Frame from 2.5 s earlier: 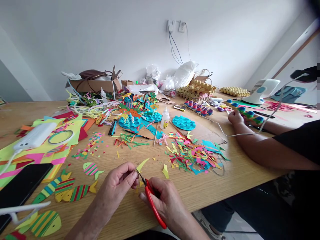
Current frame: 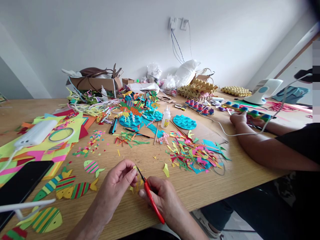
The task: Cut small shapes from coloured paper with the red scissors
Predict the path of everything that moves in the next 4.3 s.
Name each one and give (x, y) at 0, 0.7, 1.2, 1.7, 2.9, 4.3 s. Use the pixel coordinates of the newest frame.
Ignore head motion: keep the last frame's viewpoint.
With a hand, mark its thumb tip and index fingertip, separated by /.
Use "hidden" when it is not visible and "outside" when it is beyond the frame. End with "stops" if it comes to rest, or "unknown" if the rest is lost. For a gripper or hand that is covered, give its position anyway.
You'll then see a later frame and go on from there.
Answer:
red scissors: (150, 194) (150, 195) (149, 196) (150, 197) (150, 199) (157, 194)
left hand: (138, 169)/(137, 174) (136, 168)/(135, 173) (137, 170)/(136, 179) (135, 171)/(134, 179) (133, 171)/(133, 179) (99, 150)/(97, 155)
right hand: (136, 189)/(150, 198) (136, 192)/(151, 201) (136, 193)/(150, 200) (136, 194)/(152, 201) (135, 195)/(153, 202) (152, 191)/(158, 195)

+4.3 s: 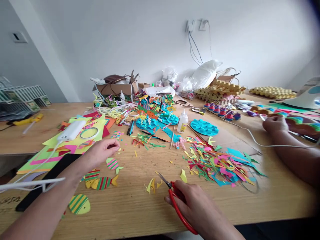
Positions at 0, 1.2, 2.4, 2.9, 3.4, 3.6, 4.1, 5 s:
red scissors: (174, 200) (190, 176) (193, 203) (192, 200) (196, 203) (197, 203) (195, 207) (197, 204)
wide yellow paper piece: (183, 176) (183, 176) (168, 171) (173, 177) (175, 179) (174, 179) (174, 176) (179, 180)
left hand: (120, 149)/(118, 153) (157, 173)/(158, 180) (173, 175)/(169, 176) (179, 182)/(174, 181) (180, 182)/(176, 184) (179, 181)/(175, 183) (178, 179)/(174, 181) (183, 184)/(181, 180)
right hand: (169, 196)/(175, 201) (191, 178)/(189, 178) (184, 202)/(197, 210) (182, 197)/(195, 208) (184, 197)/(198, 211) (186, 198)/(199, 210) (185, 205)/(198, 212) (187, 199)/(202, 210)

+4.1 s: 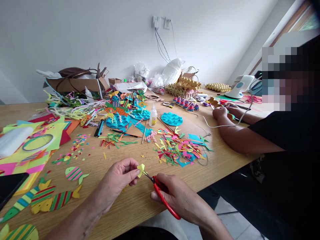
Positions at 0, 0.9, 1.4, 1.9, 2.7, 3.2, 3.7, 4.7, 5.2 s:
red scissors: (160, 192) (163, 188) (166, 186) (169, 183) (163, 165) (160, 166) (139, 166) (133, 194) (135, 193)
wide yellow paper piece: (141, 170) (147, 172) (149, 171) (146, 168) (146, 172) (149, 168) (130, 169) (122, 169) (122, 169)
left hand: (143, 171)/(140, 174) (149, 175)/(148, 171) (150, 172)/(152, 169) (145, 168)/(149, 167) (145, 173)/(148, 173) (148, 169)/(149, 174) (128, 170)/(127, 178) (120, 171)/(120, 178) (120, 171)/(121, 176)
right hand: (151, 193)/(162, 196) (154, 187)/(167, 193) (158, 184)/(170, 193) (162, 179)/(170, 185) (158, 168)/(161, 168) (152, 168)/(155, 167) (133, 167)/(136, 170) (119, 191)/(135, 194) (121, 191)/(139, 195)

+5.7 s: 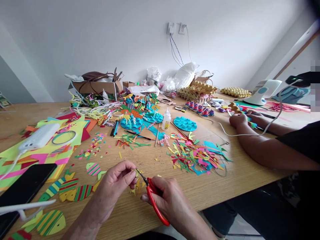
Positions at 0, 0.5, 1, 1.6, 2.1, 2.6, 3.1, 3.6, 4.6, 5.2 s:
wide yellow paper piece: (137, 170) (133, 171) (134, 174) (135, 173) (135, 174) (133, 174) (134, 175) stops
left hand: (137, 171)/(137, 175) (135, 170)/(132, 175) (137, 173)/(134, 173) (138, 175)/(135, 174) (137, 177)/(136, 177) (136, 175)/(135, 178) (137, 177)/(136, 181) (136, 176)/(135, 180) (134, 175)/(133, 180) (135, 178)/(133, 183)
right hand: (139, 192)/(156, 198) (138, 194)/(153, 199) (135, 194)/(150, 198) (137, 193)/(153, 198) (137, 194)/(156, 198) (136, 193)/(154, 199) (136, 192)/(151, 196) (137, 193)/(154, 198) (135, 195)/(153, 202) (136, 198)/(153, 205)

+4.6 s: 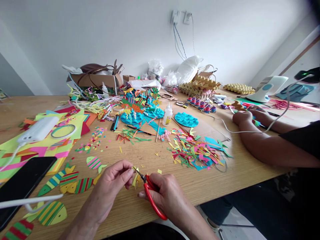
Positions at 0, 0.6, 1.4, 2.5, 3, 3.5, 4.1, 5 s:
red scissors: (150, 192) (150, 194) (159, 192) (177, 177) (168, 176) (172, 174) (161, 175) (152, 194)
wide yellow paper piece: (134, 169) (134, 171) (104, 149) hidden hidden hidden hidden hidden
thin yellow paper scrap: hidden hidden hidden hidden hidden hidden (149, 173) (137, 166)
left hand: (135, 169)/(134, 175) (135, 172)/(134, 178) (104, 150)/(102, 155) (117, 154)/(115, 161) (146, 186)/(147, 196) (153, 176)/(154, 176) (150, 173)/(145, 182) (140, 168)/(139, 176)
right hand: (136, 189)/(153, 196) (136, 192)/(153, 199) (153, 191)/(161, 192) (178, 174)/(176, 176) (171, 177)/(169, 178) (164, 174)/(167, 176) (155, 173)/(157, 175) (145, 190)/(154, 193)

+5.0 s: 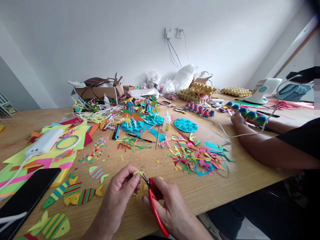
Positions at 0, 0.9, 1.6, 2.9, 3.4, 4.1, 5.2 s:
red scissors: (153, 202) (154, 203) (155, 205) (156, 207) (154, 208) (155, 206) (157, 177)
thin yellow paper scrap: (138, 173) (138, 176) (139, 180) (138, 181) (138, 182) (138, 181) (140, 176)
left hand: (140, 175)/(140, 183) (141, 179)/(140, 187) (138, 179)/(138, 188) (139, 182)/(137, 188) (139, 183)/(138, 189) (137, 182)/(137, 187) (139, 176)/(140, 182)
right hand: (146, 198)/(155, 201) (142, 198)/(159, 203) (142, 200)/(161, 206) (142, 203)/(161, 208) (141, 205)/(158, 209) (142, 204)/(160, 210) (146, 180)/(150, 178)

